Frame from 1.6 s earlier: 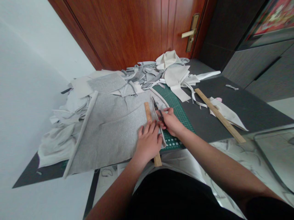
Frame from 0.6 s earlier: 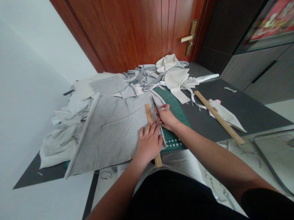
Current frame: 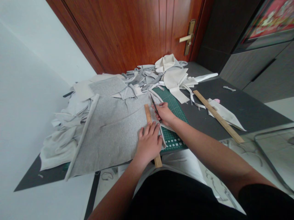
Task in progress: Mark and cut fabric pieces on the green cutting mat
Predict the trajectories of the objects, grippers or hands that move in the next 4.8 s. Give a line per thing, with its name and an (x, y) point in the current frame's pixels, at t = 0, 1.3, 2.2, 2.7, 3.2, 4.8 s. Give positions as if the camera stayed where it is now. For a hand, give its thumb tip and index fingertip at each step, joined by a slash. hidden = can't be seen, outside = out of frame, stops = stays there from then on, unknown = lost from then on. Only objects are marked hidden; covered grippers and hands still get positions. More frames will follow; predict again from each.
black scissors: (155, 108) (155, 104) (154, 101) (155, 98) (158, 90) (159, 87)
right hand: (153, 105)/(160, 104) (151, 100)/(158, 99) (151, 98)/(157, 96) (151, 96)/(157, 94) (154, 87)/(158, 89) (157, 88)/(162, 89)

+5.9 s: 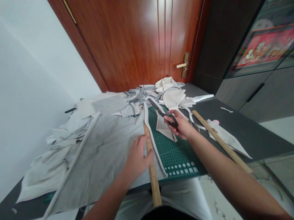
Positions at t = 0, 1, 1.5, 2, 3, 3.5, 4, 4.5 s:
black scissors: (164, 114) (170, 111) (169, 108) (170, 110) (167, 114) (169, 122) stops
large gray fabric piece: (108, 158) (109, 150) (109, 146) (109, 147) (114, 145) (121, 153) (125, 153) (122, 151)
brown wooden ruler: (152, 164) (152, 164) (152, 164) (152, 164) (152, 164) (163, 155) (193, 145) (205, 149)
tapered fabric strip: (164, 126) (164, 126) (165, 120) (165, 114) (153, 124) stops
left hand: (150, 148)/(150, 137) (147, 112)/(147, 106) (141, 106)/(142, 104) (145, 106)/(144, 103) (151, 128)/(154, 126) (101, 156)/(102, 149) (82, 165)/(89, 155) (140, 174)/(142, 159)
right hand: (164, 116)/(169, 113) (167, 122)/(174, 115) (169, 120)/(172, 114) (173, 122)/(173, 116) (165, 127)/(165, 126) (155, 148)/(153, 142) (177, 136)/(177, 128) (182, 142)/(179, 133)

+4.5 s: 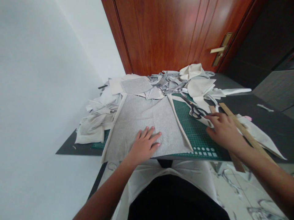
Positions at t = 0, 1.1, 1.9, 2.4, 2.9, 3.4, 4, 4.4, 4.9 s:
large gray fabric piece: (146, 123) (162, 105) (162, 128) (162, 142) (162, 144) (160, 143) (160, 115) (163, 137) (156, 135)
left hand: (159, 144)/(162, 133) (105, 100)/(101, 98) (97, 146)/(95, 146) (129, 127)/(125, 130) (127, 148)/(125, 143) (125, 137)/(125, 138) (110, 121)/(104, 118) (126, 128)/(123, 129) (117, 127)/(111, 125)
right hand: (204, 126)/(202, 118) (223, 85)/(224, 89) (241, 145)/(230, 144) (197, 120)/(199, 124) (195, 132)/(196, 132) (197, 125)/(195, 124) (225, 116)/(227, 115) (201, 119)/(202, 122) (191, 116)/(197, 112)

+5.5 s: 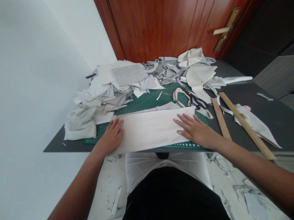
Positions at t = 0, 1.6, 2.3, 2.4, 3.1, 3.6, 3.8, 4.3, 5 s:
large gray fabric piece: (152, 130) outside (162, 113) (165, 106) (171, 128) (177, 144) (183, 145) (193, 150) (178, 131)
tapered fabric strip: (178, 94) (178, 94) (178, 94) (178, 94) (178, 94) (188, 90) (188, 91) (182, 94) (181, 94)
left hand: (121, 130)/(122, 121) outside (145, 101)/(145, 99) (155, 104)/(155, 101) (147, 115)/(158, 119) (172, 106)/(175, 105) (164, 102)/(167, 104) (153, 101)/(155, 102) (154, 98)/(152, 99)

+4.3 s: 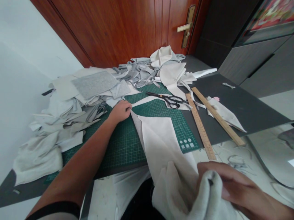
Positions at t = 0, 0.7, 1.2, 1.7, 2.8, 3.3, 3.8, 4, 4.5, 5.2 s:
black scissors: (169, 99) (169, 99) (169, 99) (169, 99) (169, 99) (159, 100) (159, 100) (167, 94) (114, 124) (105, 127)
large gray fabric piece: (172, 162) (155, 143) (148, 139) (148, 141) (139, 142) (140, 142) (140, 142) (140, 141) (139, 142) (138, 145)
tapered fabric strip: (157, 98) (155, 99) (152, 102) (151, 102) (149, 102) (148, 102) (149, 103) (152, 105) (153, 106) (150, 107)
left hand: (129, 110)/(132, 111) (128, 108)/(126, 109) (125, 110)/(124, 112) (123, 112)/(123, 113) (121, 112)/(121, 113) (120, 113)/(120, 113) (119, 112)/(119, 112) (118, 112)/(119, 112) (118, 111)/(118, 113) (116, 108)/(115, 108)
right hand: (215, 190)/(215, 199) (181, 139)/(175, 144) (157, 122)/(158, 126) (158, 131)/(163, 134) (195, 114)/(200, 106) (173, 103)/(173, 98) (173, 104)/(173, 99) (182, 100)/(182, 94) (146, 120)/(153, 126) (132, 122)/(137, 133)

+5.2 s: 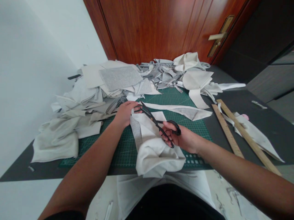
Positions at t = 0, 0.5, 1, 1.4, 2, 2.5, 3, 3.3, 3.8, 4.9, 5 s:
black scissors: (157, 123) (155, 120) (154, 120) (154, 120) (154, 116) (156, 116) (157, 117) (155, 117) (154, 120) (225, 106) (236, 106)
left hand: (140, 104)/(138, 104) (139, 104)/(138, 104) (141, 105)/(139, 105) (143, 105)/(141, 106) (143, 104)/(138, 107) (143, 104)/(139, 105) (144, 105)/(139, 106) (143, 106)/(139, 106) (142, 106)/(138, 106) (134, 108)/(136, 106) (133, 107)/(137, 106)
right hand: (163, 122)/(162, 135) (162, 119)/(161, 133) (161, 118)/(159, 132) (162, 118)/(159, 132) (164, 115)/(159, 131) (168, 110)/(160, 128) (166, 112)/(161, 127) (164, 114)/(160, 128) (162, 119)/(158, 130) (218, 113)/(221, 117) (230, 117)/(236, 121)

